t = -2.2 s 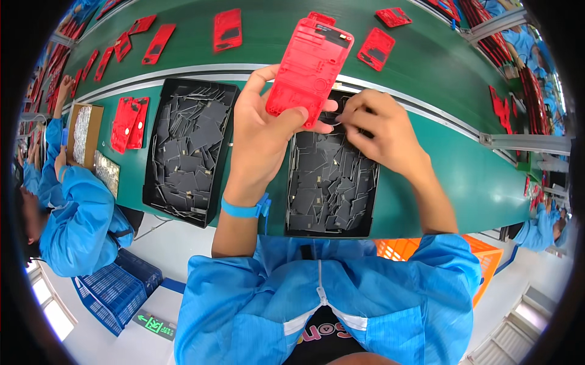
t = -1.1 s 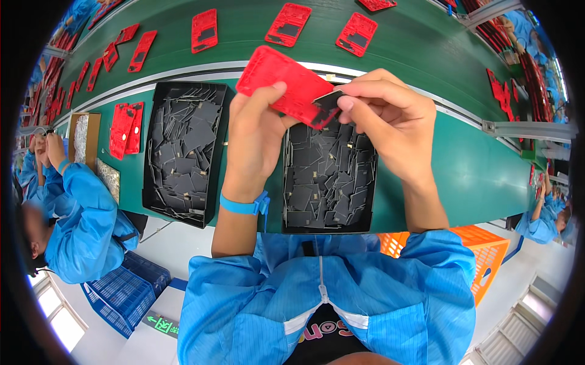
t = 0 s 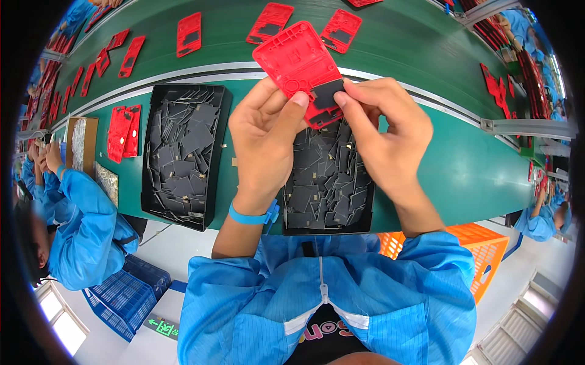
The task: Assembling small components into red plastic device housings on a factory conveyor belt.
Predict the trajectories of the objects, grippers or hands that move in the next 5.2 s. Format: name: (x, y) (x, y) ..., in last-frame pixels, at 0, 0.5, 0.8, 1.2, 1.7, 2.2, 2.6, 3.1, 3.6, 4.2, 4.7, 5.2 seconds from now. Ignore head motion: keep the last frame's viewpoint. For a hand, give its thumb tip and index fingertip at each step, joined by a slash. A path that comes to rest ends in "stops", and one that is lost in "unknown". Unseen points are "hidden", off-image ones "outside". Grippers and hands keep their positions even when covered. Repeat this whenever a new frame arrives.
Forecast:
red plastic housing: (302, 73) (292, 85) (310, 93) (317, 112) (302, 106) (366, 39) stops
red plastic housing: hidden hidden hidden hidden hidden hidden (480, 78) (481, 67) (295, 101) (297, 84) (301, 75) (308, 75)
red plastic housing: hidden hidden hidden hidden (504, 77) (491, 68) (425, 33) stops
small flat black component: (328, 94) (320, 99) (332, 115) (327, 138) (308, 125) (373, 47) stops
small flat black component: hidden hidden hidden hidden hidden hidden hidden hidden hidden (377, 88) (347, 89) (331, 93)
left hand: (306, 97)/(304, 69) (315, 104)/(301, 71) (328, 117)/(315, 80) (335, 136)/(335, 94) (323, 122)/(317, 81) (277, 84)/(277, 65) (265, 84)/(273, 69) (284, 85)/(295, 77) (306, 90)/(317, 83) (288, 84)/(305, 63) (301, 94)/(296, 64) (306, 99)/(298, 67)
right hand: (341, 101)/(345, 85) (339, 103)/(345, 87) (341, 117)/(359, 125) (344, 126)/(331, 126) (339, 109)/(345, 122) (462, 57)/(468, 61) (465, 69)/(474, 64) (480, 75)/(484, 72) (372, 108)/(378, 100) (388, 96)/(386, 96) (359, 96)/(356, 76) (347, 94)/(346, 80)

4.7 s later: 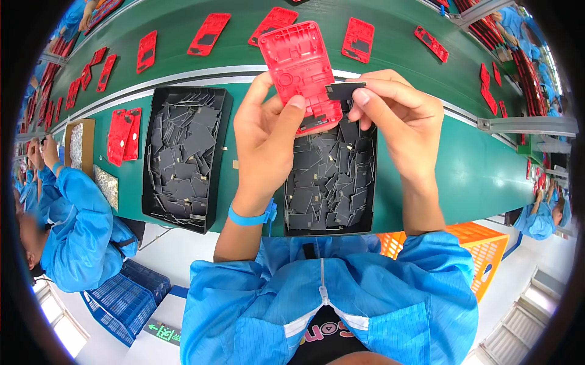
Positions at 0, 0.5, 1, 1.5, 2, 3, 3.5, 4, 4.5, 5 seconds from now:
red plastic housing: (301, 78) (306, 78) (298, 80) (286, 92) (309, 105) (397, 57) stops
red plastic housing: (489, 100) (489, 100) (489, 100) (489, 100) (489, 100) (467, 76) (315, 90) (299, 86) (305, 89) (323, 89)
small flat black component: (346, 91) (328, 94) (320, 97) (313, 108) (331, 124) (399, 64) stops
small flat black component: hidden hidden hidden hidden hidden hidden hidden (371, 121) (338, 106) (380, 82)
left hand: (302, 96)/(296, 67) (307, 101)/(298, 70) (303, 100)/(298, 71) (310, 109)/(304, 73) (333, 128)/(329, 74) (308, 98)/(320, 84) (300, 84)/(317, 75) (294, 87)/(308, 71) (307, 93)/(297, 71) (305, 91)/(320, 82)
right hand: (358, 97)/(355, 78) (346, 96)/(345, 82) (336, 103)/(337, 88) (332, 114)/(335, 107) (333, 131)/(346, 143) (468, 87)/(469, 80) (349, 126)/(354, 79) (371, 128)/(365, 116) (346, 109)/(338, 101) (386, 79)/(368, 48)

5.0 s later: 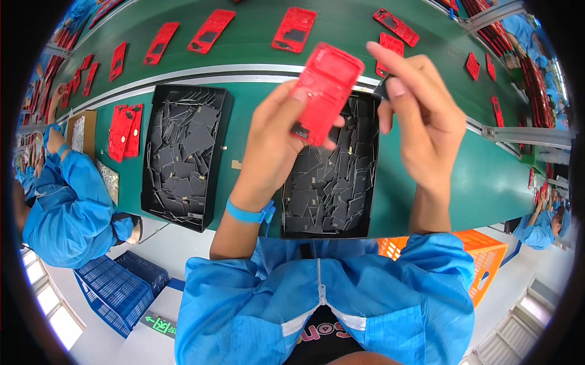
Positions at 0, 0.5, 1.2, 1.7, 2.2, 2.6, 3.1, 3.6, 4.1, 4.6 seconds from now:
red plastic housing: (324, 94) (288, 82) (289, 87) (286, 87) (284, 90) (305, 103) (438, 61) (396, 56) stops
red plastic housing: (473, 66) (473, 66) (473, 66) (473, 66) (473, 66) (473, 66) (473, 66) (451, 29) (319, 85) (301, 89)
small flat black component: (384, 89) (333, 97) (321, 97) (323, 98) (313, 104) (325, 123) (440, 68) (404, 63) stops
left hand: (306, 95)/(323, 85) (306, 98)/(299, 78) (313, 106)/(305, 78) (314, 109)/(302, 76) (307, 110)/(301, 79) (325, 126)/(323, 81) (324, 112)/(323, 82) (305, 91)/(320, 86) (287, 87)/(294, 77) (298, 100)/(296, 82)
right hand: (390, 86)/(373, 53) (353, 100)/(353, 83) (340, 106)/(342, 89) (341, 108)/(345, 89) (335, 112)/(337, 93) (332, 124)/(341, 128) (422, 56)/(423, 70) (436, 41)/(441, 34) (362, 125)/(352, 109) (346, 126)/(336, 118)

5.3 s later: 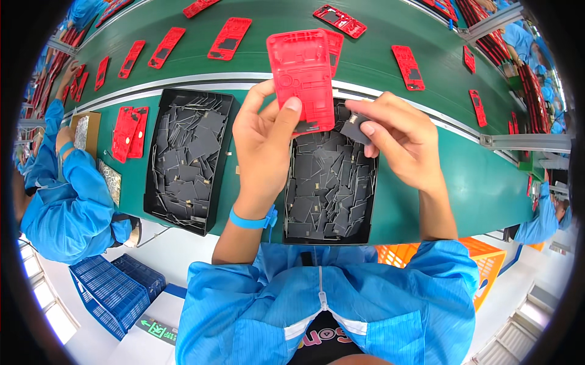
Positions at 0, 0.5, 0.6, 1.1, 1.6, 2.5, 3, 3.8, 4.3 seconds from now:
red plastic housing: (302, 82) (308, 90) (305, 90) (305, 90) (286, 102) (303, 117) (415, 75) stops
red plastic housing: (477, 108) (477, 108) (477, 108) (477, 108) (477, 108) (477, 108) (462, 87) (438, 84) (438, 84)
red plastic housing: hidden hidden hidden hidden hidden (513, 124) (513, 124) (505, 136) (488, 98)
small flat black component: (357, 129) (338, 105) (338, 103) (332, 106) (316, 115) (315, 142) (417, 83) stops
left hand: (294, 100)/(292, 80) (312, 111)/(304, 79) (311, 110)/(303, 80) (310, 112)/(303, 82) (309, 118)/(306, 82) (337, 144)/(330, 97) (299, 108)/(305, 91) (240, 98)/(256, 77) (244, 95)/(260, 76)
right hand: (363, 129)/(352, 111) (345, 109)/(348, 89) (346, 109)/(350, 89) (344, 110)/(346, 96) (328, 119)/(331, 112) (359, 131)/(365, 135) (455, 83)/(465, 85) (494, 106)/(507, 123) (480, 95)/(489, 94)

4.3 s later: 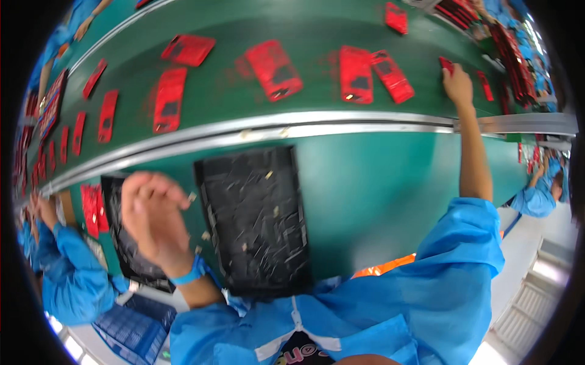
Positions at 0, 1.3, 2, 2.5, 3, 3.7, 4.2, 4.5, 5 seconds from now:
red plastic housing: (447, 67) (141, 264) (157, 239) (199, 219) (185, 222) (177, 202) (190, 181) (197, 177) (194, 169)
small flat black component: hidden (283, 183) (241, 166) (298, 139) (261, 165) (245, 166) (248, 162) (247, 162) (232, 168)
left hand: (132, 208)/(143, 174) (162, 169)/(173, 146) (207, 196)/(190, 156) (232, 204)/(218, 150) (214, 198)/(192, 163) (182, 182)/(194, 158) (202, 191)/(209, 158) (206, 194)/(213, 162) (198, 195)/(204, 162)
right hand: (438, 63)/(448, 59) (283, 198)/(282, 193) (252, 189)/(240, 189) (273, 172)/(261, 159) (257, 182)/(253, 171) (247, 183)/(241, 171) (248, 179)/(246, 169) (247, 183)/(244, 172) (245, 190)/(227, 171)

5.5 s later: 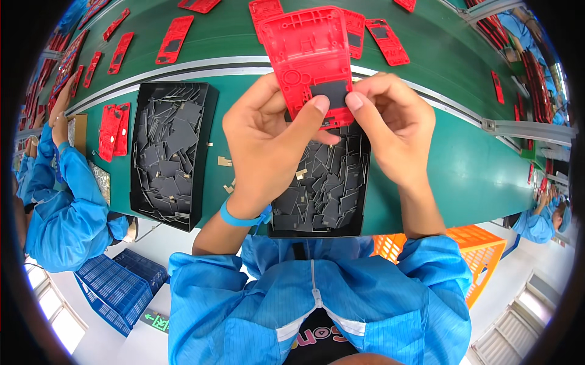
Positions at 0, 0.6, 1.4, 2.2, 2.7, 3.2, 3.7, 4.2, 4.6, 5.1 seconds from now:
red plastic housing: (311, 68) (335, 89) (432, 57) stops
red plastic housing: hidden hidden hidden (510, 109) (510, 109) (517, 104) (524, 132) (504, 156) (444, 126) (353, 77)
red plastic housing: hidden hidden hidden (514, 98) (514, 98) (514, 92) (523, 119) (496, 135) (424, 131) (419, 127)
small flat black component: (330, 94) (344, 122) (435, 64) (435, 64) (435, 64) (435, 64) (435, 64) (435, 64) (435, 64) hidden
left hand: (322, 101)/(316, 72) (339, 120)/(335, 81) (287, 80)/(289, 68) (229, 60)/(237, 81) (388, 227)/(409, 208) (339, 199)/(360, 197) (380, 226)/(411, 208) (402, 231)/(429, 210) (392, 229)/(398, 198) (334, 73)/(334, 65)
right hand: (351, 97)/(354, 91) (353, 114)/(356, 116) (456, 57)/(454, 71) (499, 154)/(493, 157) (505, 111)/(517, 120) (515, 99)/(524, 103) (522, 127)/(525, 131) (496, 161)/(508, 150) (440, 145)/(457, 115) (371, 118)/(396, 40)

